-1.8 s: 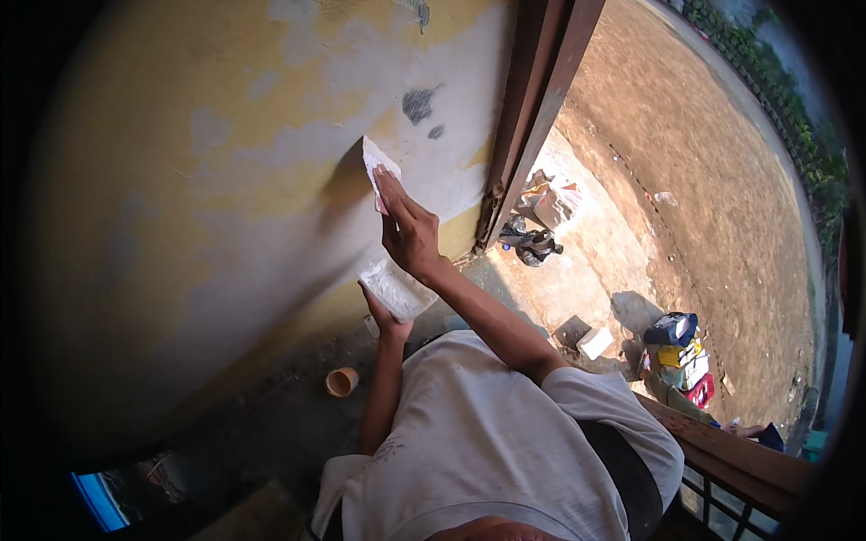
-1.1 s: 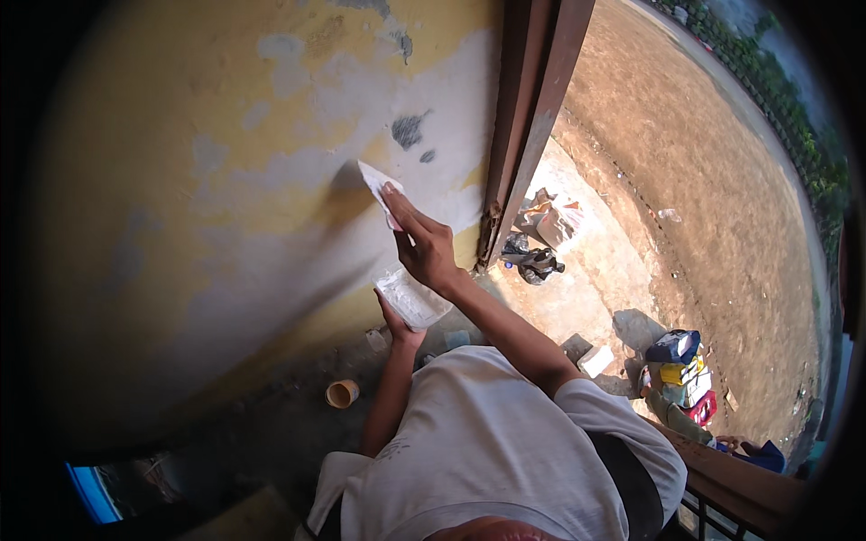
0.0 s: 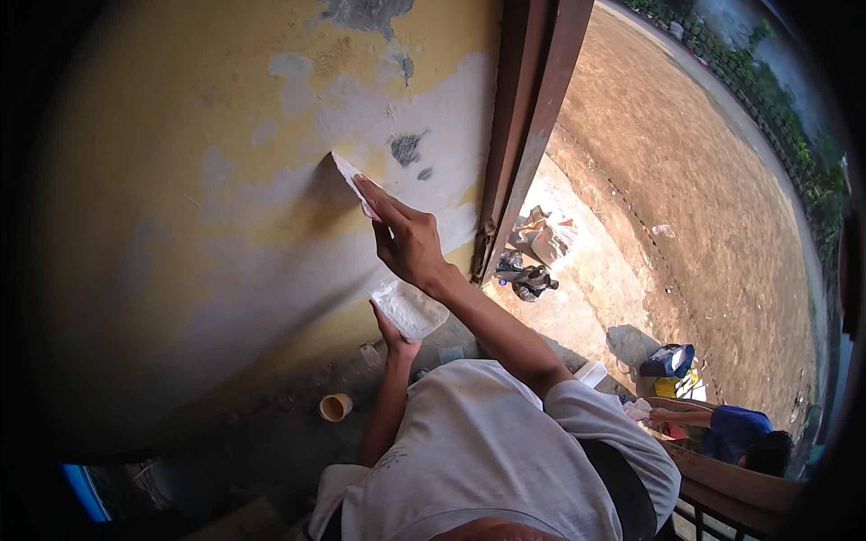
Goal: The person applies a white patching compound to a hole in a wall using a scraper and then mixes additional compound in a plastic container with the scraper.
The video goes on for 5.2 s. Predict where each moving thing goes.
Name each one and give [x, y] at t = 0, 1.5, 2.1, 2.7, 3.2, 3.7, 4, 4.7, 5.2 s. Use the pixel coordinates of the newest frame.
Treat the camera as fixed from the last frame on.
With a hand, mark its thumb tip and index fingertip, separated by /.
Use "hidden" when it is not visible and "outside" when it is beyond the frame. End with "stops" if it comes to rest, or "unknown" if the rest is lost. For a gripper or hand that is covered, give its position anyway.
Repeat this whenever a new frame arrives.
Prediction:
red scraper: [355, 184] [476, 98] [487, 98] [431, 198] [470, 239] [477, 247] [482, 246] [415, 185] [418, 183]
clear plastic container of white compound: [409, 307] [408, 320] [406, 322] [400, 314] [398, 312] [428, 311] [435, 307] [415, 310] [403, 306]
left hand: [371, 302]/[394, 284] [371, 316]/[391, 297] [369, 320]/[389, 300] [361, 312]/[382, 290] [357, 312]/[383, 286] [386, 308]/[415, 283] [402, 312]/[423, 287] [386, 316]/[400, 293] [374, 307]/[390, 288]
right hand: [379, 222]/[361, 179] [468, 127]/[480, 98] [473, 132]/[484, 102] [446, 201]/[442, 190] [485, 235]/[479, 239] [486, 235]/[479, 242] [490, 237]/[485, 243] [436, 187]/[432, 190] [436, 184]/[434, 184]

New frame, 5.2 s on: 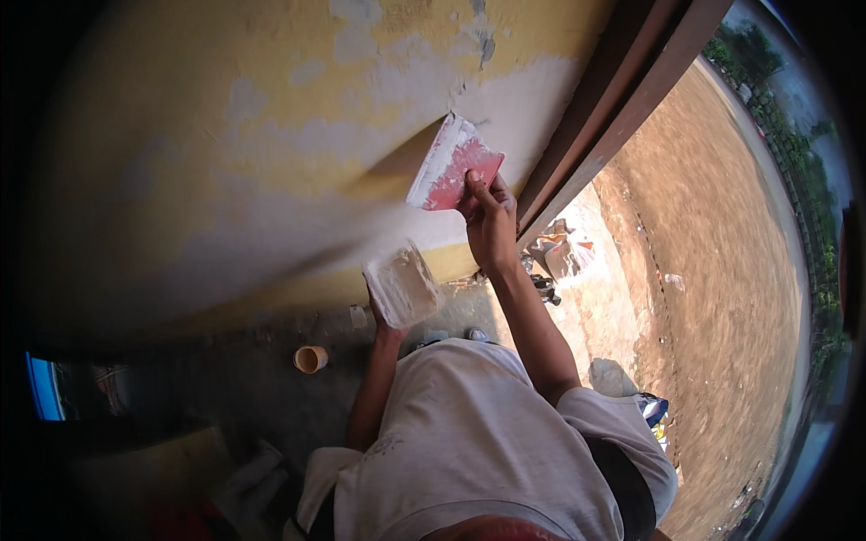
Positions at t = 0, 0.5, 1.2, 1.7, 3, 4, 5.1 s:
red scraper: [455, 166] [460, 156] [467, 158] [476, 159] [485, 128] [503, 118] [503, 115]
right hand: [473, 173]/[471, 173] [480, 167]/[476, 160] [486, 175]/[484, 163] [496, 168]/[494, 158] [507, 134]/[507, 130] [524, 127]/[522, 119] [525, 120]/[522, 110]

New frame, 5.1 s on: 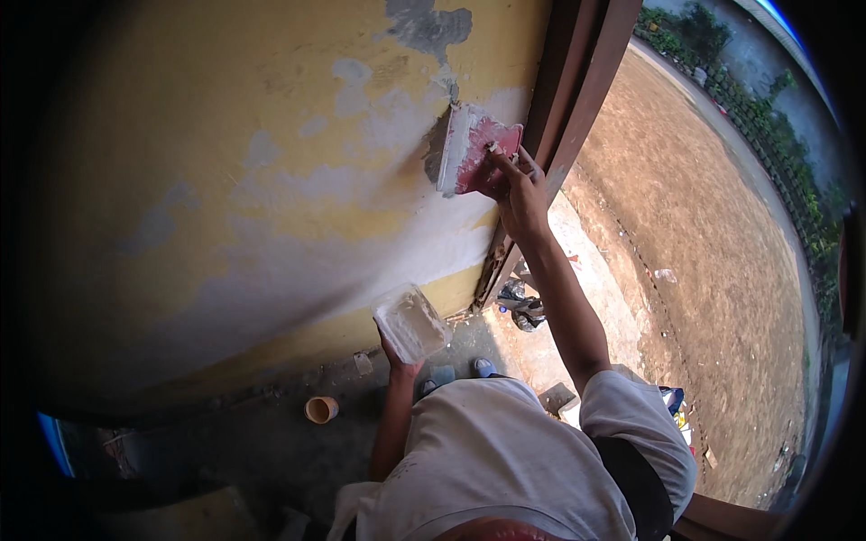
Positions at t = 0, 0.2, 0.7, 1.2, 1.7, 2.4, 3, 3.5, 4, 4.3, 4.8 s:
red scraper: [476, 150] [472, 143] [472, 126] [473, 133] [459, 130] [474, 152] [472, 161] [473, 216] [392, 313] [428, 288] [407, 310]
clear plastic container of white compound: [411, 323] [409, 327] [406, 330] [410, 330] [397, 339] [385, 332] [349, 326] [354, 319] [363, 322] [353, 326] [366, 331]
left hand: [378, 321]/[398, 303] [376, 324]/[398, 305] [373, 328]/[395, 309] [377, 327]/[399, 310] [361, 336]/[381, 316] [348, 323]/[368, 308] [320, 312]/[333, 301] [306, 310]/[338, 286] [331, 313]/[351, 296] [315, 320]/[334, 303] [329, 320]/[353, 305]
right hand: [495, 151]/[491, 143] [494, 136]/[488, 129] [493, 123]/[490, 119] [491, 133]/[490, 132] [485, 134]/[487, 130] [494, 154]/[496, 154] [491, 160]/[491, 160] [493, 217]/[490, 214] [400, 303]/[403, 302] [443, 286]/[440, 282] [418, 312]/[416, 312]

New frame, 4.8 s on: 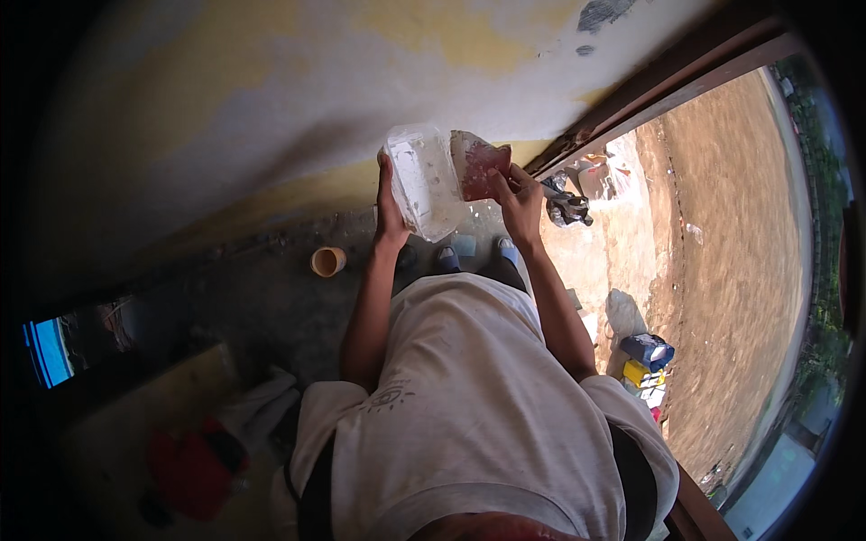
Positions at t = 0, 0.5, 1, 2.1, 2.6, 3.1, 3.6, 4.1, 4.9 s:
red scraper: [479, 166] [500, 168] [489, 174] [470, 165] [479, 158] [467, 187] [503, 162] [480, 176] [459, 204]
clear plastic container of white compound: [422, 181] [413, 189] [403, 213] [432, 206] [433, 203] [433, 196] [447, 198] [442, 201] [435, 203]
left hand: [380, 159]/[410, 147] [364, 165]/[403, 150] [376, 188]/[419, 180] [401, 170]/[436, 169] [399, 167]/[434, 166] [399, 168]/[432, 161] [416, 174]/[440, 168] stops
right hand: [493, 172]/[488, 172] [523, 171]/[517, 173] [513, 168]/[508, 155] [496, 186]/[483, 166] [504, 179]/[490, 160] [483, 179]/[488, 172] [509, 175]/[509, 163] [501, 180]/[502, 167] [473, 209]/[468, 197]

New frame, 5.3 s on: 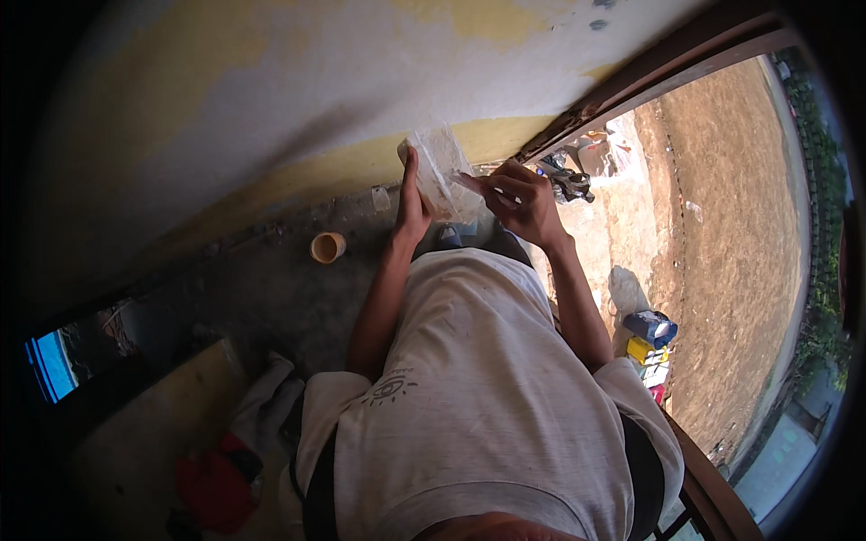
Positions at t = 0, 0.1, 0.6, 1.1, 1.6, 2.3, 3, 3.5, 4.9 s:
red scraper: [472, 184] [474, 195] [480, 181] [476, 193] [506, 171] [522, 165] [533, 177] [516, 153] [549, 140]
clear plastic container of white compound: [440, 174] [441, 176] [449, 177] [452, 174] [453, 180] [460, 206] [441, 182] [441, 212] hidden
left hand: [409, 152]/[432, 145] [410, 153]/[433, 145] [414, 153]/[443, 146] [422, 152]/[447, 145] [412, 153]/[445, 147] [432, 170]/[461, 169] [395, 155]/[440, 145] [418, 180]/[454, 184] unknown
right hand: [490, 194]/[480, 181] [484, 203]/[471, 190] [495, 192]/[485, 179] [492, 212]/[474, 190] [522, 180]/[524, 168] [536, 163]/[521, 152] [552, 167]/[545, 156] [546, 144]/[539, 138] [567, 148]/[564, 145]

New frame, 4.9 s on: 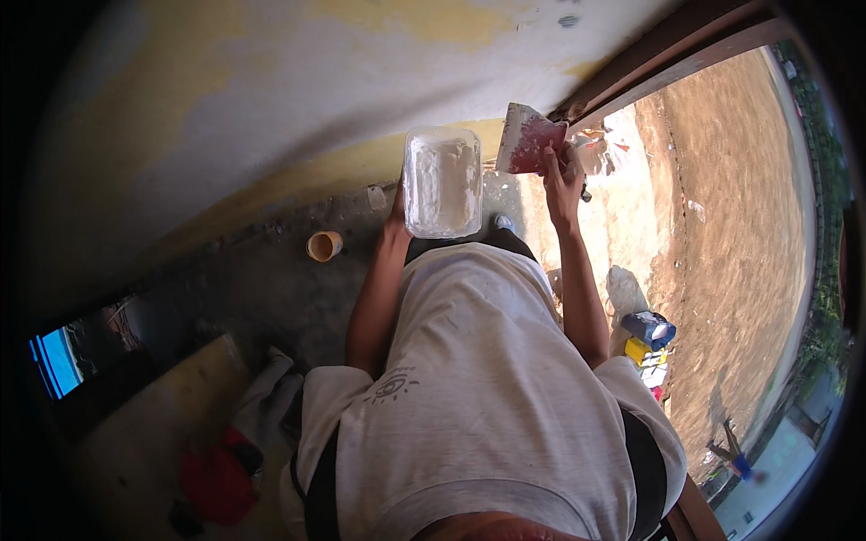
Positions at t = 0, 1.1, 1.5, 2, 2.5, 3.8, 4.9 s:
red scraper: [529, 141] [566, 151] [522, 178] [356, 262] [311, 315] [217, 284] [238, 262]
clear plastic container of white compound: hidden [464, 174] [423, 209] [343, 260] [303, 280] [220, 286] [199, 278]
right hand: [547, 149]/[546, 145] [587, 150]/[583, 147] [544, 170]/[537, 159] [383, 260]/[359, 255] [333, 308]/[312, 308] [216, 276]/[215, 266] [240, 259]/[246, 254]

